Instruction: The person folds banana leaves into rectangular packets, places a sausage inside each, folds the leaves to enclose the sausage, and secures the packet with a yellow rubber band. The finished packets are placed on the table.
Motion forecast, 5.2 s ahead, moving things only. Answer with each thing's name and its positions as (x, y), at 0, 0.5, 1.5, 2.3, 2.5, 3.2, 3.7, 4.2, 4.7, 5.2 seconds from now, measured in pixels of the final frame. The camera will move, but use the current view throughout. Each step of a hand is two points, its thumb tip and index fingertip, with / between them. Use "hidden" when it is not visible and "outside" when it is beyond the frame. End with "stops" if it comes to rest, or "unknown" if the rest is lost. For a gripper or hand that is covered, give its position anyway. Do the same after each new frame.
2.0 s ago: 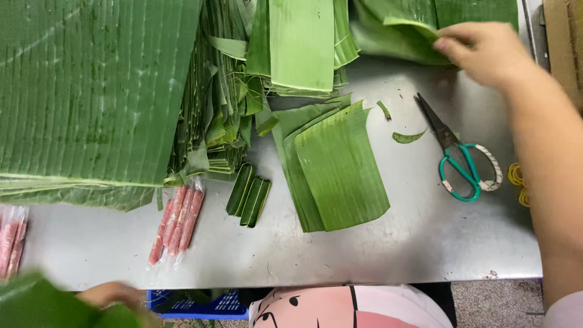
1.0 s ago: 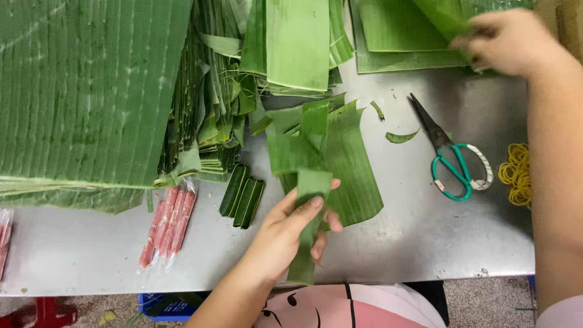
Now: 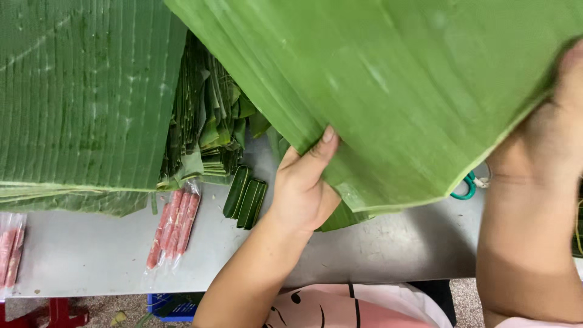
large light green banana leaf sheet: (392, 87) (491, 31) (471, 54) stops
torn banana leaf piece: hidden (134, 258) (349, 146) (352, 268) (359, 231) (334, 181) stops
pink sausage in clear wrapper: (159, 236) (159, 236) (159, 236) (159, 236) (159, 236) (159, 236) (165, 221) (165, 231) (319, 207) (335, 203)
left hand: (327, 135)/(337, 111) (131, 173)/(128, 156) (350, 222)/(353, 196) (364, 246)/(370, 238) (360, 240)/(354, 225) (233, 227)/(226, 220) (163, 221)/(156, 214) (173, 235)/(159, 222) (295, 205)/(300, 201) (325, 212)/(317, 209)
right hand: (581, 50)/(536, 14) (534, 29)/(512, 22) (367, 193)/(383, 156) (353, 233)/(373, 218) (365, 233)/(365, 213) (340, 225)/(318, 206) (342, 224)/(317, 209) (331, 237)/(317, 210) (360, 209)/(352, 216) (349, 207)/(360, 203)

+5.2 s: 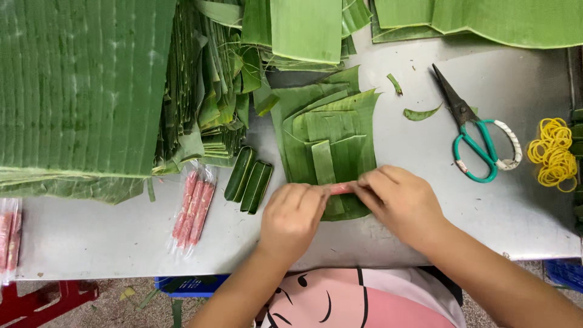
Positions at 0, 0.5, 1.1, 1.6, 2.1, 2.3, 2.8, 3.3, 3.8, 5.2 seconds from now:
torn banana leaf piece: (335, 159) (333, 152) (333, 157) (324, 132) (338, 178) (333, 170) hidden hidden hidden hidden
banana leaf wrapper: (332, 155) (332, 155) (332, 155) (332, 155) (332, 155) (338, 159) (342, 153) (338, 143) (337, 133) (348, 238)
left hand: (327, 197)/(319, 194) (329, 193)/(328, 173) (324, 175)/(324, 155) (328, 216)/(329, 199) (325, 186)/(327, 169) (328, 172)/(327, 159) (330, 176)/(324, 161) (324, 164)/(322, 144) (328, 148)/(322, 112) (356, 245)/(339, 176)
right hand: (353, 192)/(365, 188) (349, 188)/(342, 174) (341, 171)/(335, 153) (340, 148)/(328, 123) (349, 193)/(340, 171) (347, 189)/(339, 170) (342, 178)/(340, 159) (344, 162)/(334, 137) (346, 147)/(342, 111) (354, 261)/(337, 208)

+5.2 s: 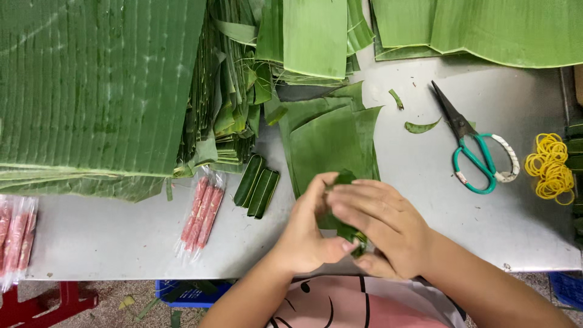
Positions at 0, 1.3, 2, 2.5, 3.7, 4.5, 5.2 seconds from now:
large light green banana leaf sheet: (496, 29) (496, 29) (496, 29) (496, 29) (496, 29) (496, 29) (406, 81)
banana leaf wrapper: (348, 217) (407, 242) (396, 232) (379, 248) (334, 207) (248, 201) (249, 197)
yellow rubber band: hidden hidden hidden (397, 190) (353, 201) hidden hidden
left hand: (358, 247)/(342, 182) (396, 274)/(390, 195) (391, 282)/(375, 184) (365, 286)/(366, 187) (359, 244)/(312, 172) (253, 238)/(252, 179) (310, 180)/(315, 129)
right hand: (355, 260)/(340, 210) (405, 209)/(389, 199) (576, 158)/(580, 167) (405, 183)/(395, 187) (363, 244)/(342, 211) (461, 52)/(445, 65) (419, 172)/(417, 111)

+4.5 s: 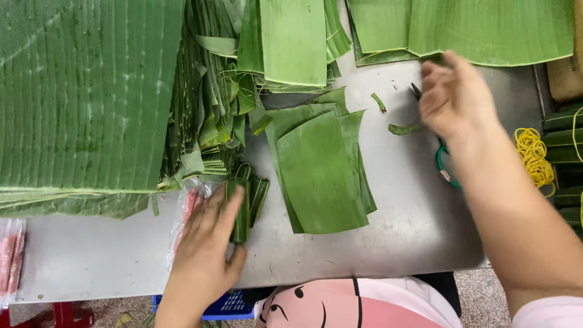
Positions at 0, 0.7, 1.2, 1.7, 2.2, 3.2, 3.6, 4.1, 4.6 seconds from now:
large light green banana leaf sheet: (481, 29) (388, 86) (421, 83) (391, 105) (327, 107) (252, 105) (107, 147) (92, 219) (221, 129)
left hand: (247, 249)/(242, 189) (297, 188)/(301, 137) (253, 165)/(272, 152) (264, 144)/(278, 121) (289, 172)/(296, 166) (264, 169)/(279, 166) (187, 181)/(219, 159) (152, 225)/(128, 184) (290, 194)/(298, 179)
right hand: (442, 53)/(427, 66) (406, 174)/(399, 115) (435, 140)/(420, 143) (398, 194)/(396, 184) (417, 174)/(419, 149) (404, 160)/(393, 170) (420, 89)/(417, 91) (384, 150)/(382, 163) (290, 282)/(262, 239)

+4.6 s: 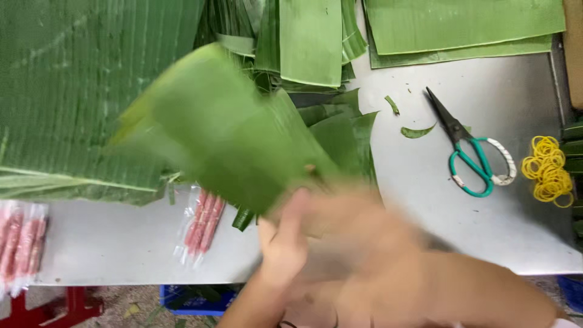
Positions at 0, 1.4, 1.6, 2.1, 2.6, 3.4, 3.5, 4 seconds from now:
large light green banana leaf sheet: (232, 132) (334, 239) (317, 226) (321, 173) (325, 171) (324, 174) (323, 172) (322, 165)
pink sausage in clear wrapper: (196, 219) (196, 219) (196, 219) (200, 202) (317, 197) (326, 196) (326, 197) hidden
left hand: (297, 197)/(306, 182) (337, 250)/(325, 217) (284, 232)/(276, 217) (199, 208)/(189, 211) (285, 202)/(297, 193) (328, 222)/(319, 200) (327, 216)/(324, 196) (317, 192)/(315, 177)
right hand: (294, 285)/(268, 242) (337, 236)/(356, 222) (339, 224)/(330, 206) (327, 223)/(315, 203) (354, 202)/(348, 207) (349, 217)/(342, 197) (347, 212)/(341, 197) (338, 190)/(333, 175)

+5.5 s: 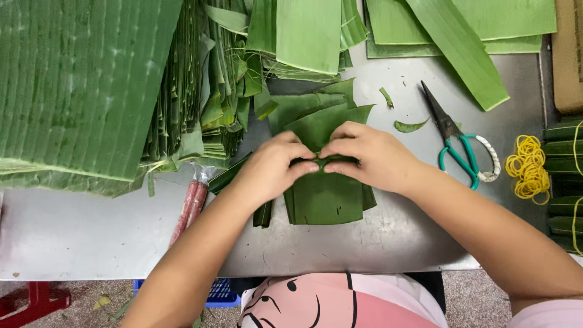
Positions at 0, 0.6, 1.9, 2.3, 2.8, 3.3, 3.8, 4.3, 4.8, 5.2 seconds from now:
banana leaf wrapper: (321, 148) (311, 131) (341, 210) (356, 228) (349, 206) (389, 237) (373, 221) (346, 222) (333, 188) (324, 229)
yellow rubber band: hidden hidden hidden hidden hidden hidden (530, 148) (372, 203) (326, 188) (331, 212)
left hand: (316, 169)/(313, 156) (309, 152)/(303, 126) (342, 257)/(322, 161) (347, 249)/(356, 189) (352, 257)/(346, 184) (371, 268)/(383, 189) (366, 260)/(359, 179) (351, 280)/(358, 176) (332, 219)/(329, 159) (345, 243)/(277, 204)
right hand: (329, 173)/(325, 158) (325, 150)/(317, 130) (352, 267)/(334, 194) (351, 253)/(342, 232) (376, 222)/(367, 184) (392, 205)/(379, 199) (535, 153)/(539, 155) (374, 203)/(372, 203) (348, 240)/(351, 224) (424, 196)/(373, 183)

